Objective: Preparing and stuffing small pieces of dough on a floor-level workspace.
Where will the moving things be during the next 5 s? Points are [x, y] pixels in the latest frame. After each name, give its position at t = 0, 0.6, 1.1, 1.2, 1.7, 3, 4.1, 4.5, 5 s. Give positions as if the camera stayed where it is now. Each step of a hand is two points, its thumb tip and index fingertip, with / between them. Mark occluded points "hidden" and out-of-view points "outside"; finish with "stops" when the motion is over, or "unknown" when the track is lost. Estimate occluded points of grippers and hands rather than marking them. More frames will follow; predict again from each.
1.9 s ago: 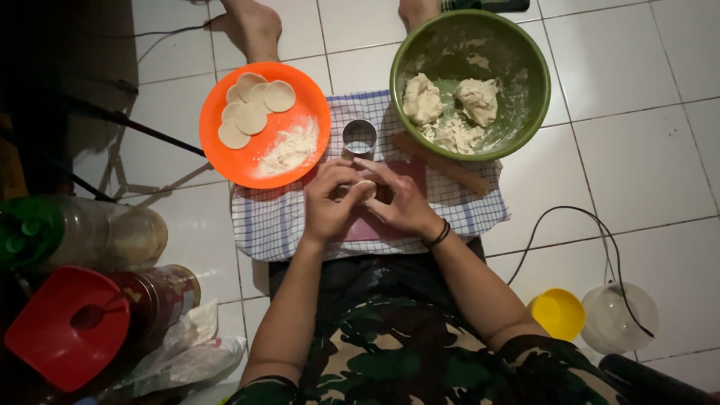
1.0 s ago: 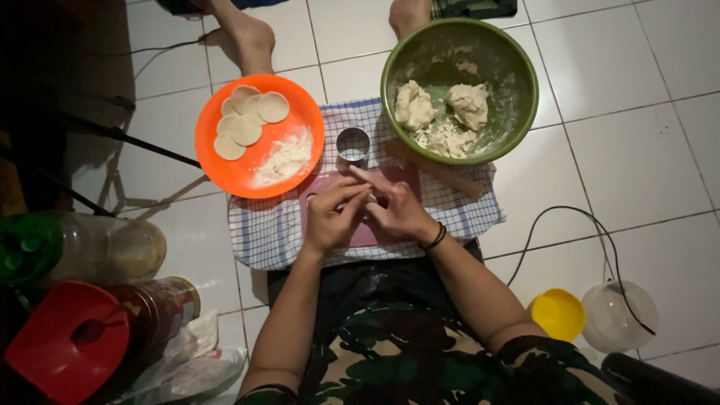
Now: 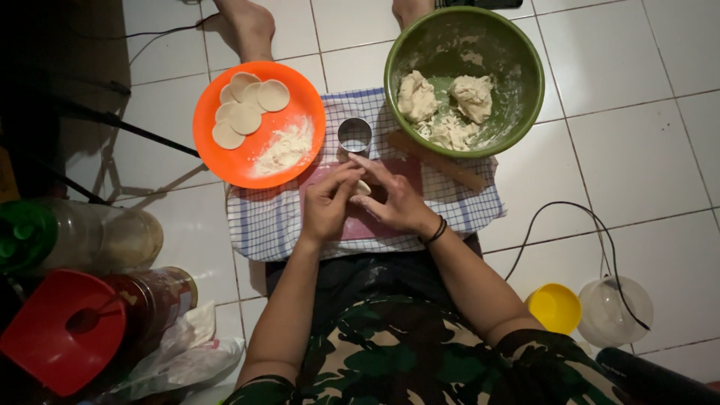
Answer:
left hand: [356, 179]/[365, 174] [359, 181]/[366, 173] [366, 189]/[370, 175] [366, 191]/[372, 180] [366, 192]/[373, 186] [371, 185]/[361, 173] stops

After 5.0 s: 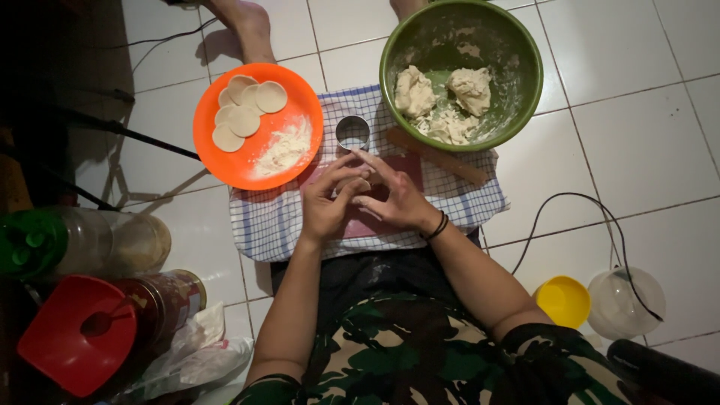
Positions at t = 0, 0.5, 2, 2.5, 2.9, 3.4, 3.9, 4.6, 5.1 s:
left hand: [363, 181]/[364, 172] [363, 183]/[368, 174] [364, 185]/[369, 173] [361, 184]/[359, 166] [358, 181]/[356, 167] [363, 182]/[363, 170] [364, 186]/[369, 177] [352, 172]/[354, 155] [361, 179]/[362, 169]
right hand: [356, 201]/[349, 148] [359, 196]/[353, 147] [358, 203]/[351, 150] [359, 195]/[354, 149] [354, 195]/[354, 147] [353, 201]/[350, 149] [359, 197]/[349, 152] [358, 188]/[363, 137] [359, 194]/[357, 151]

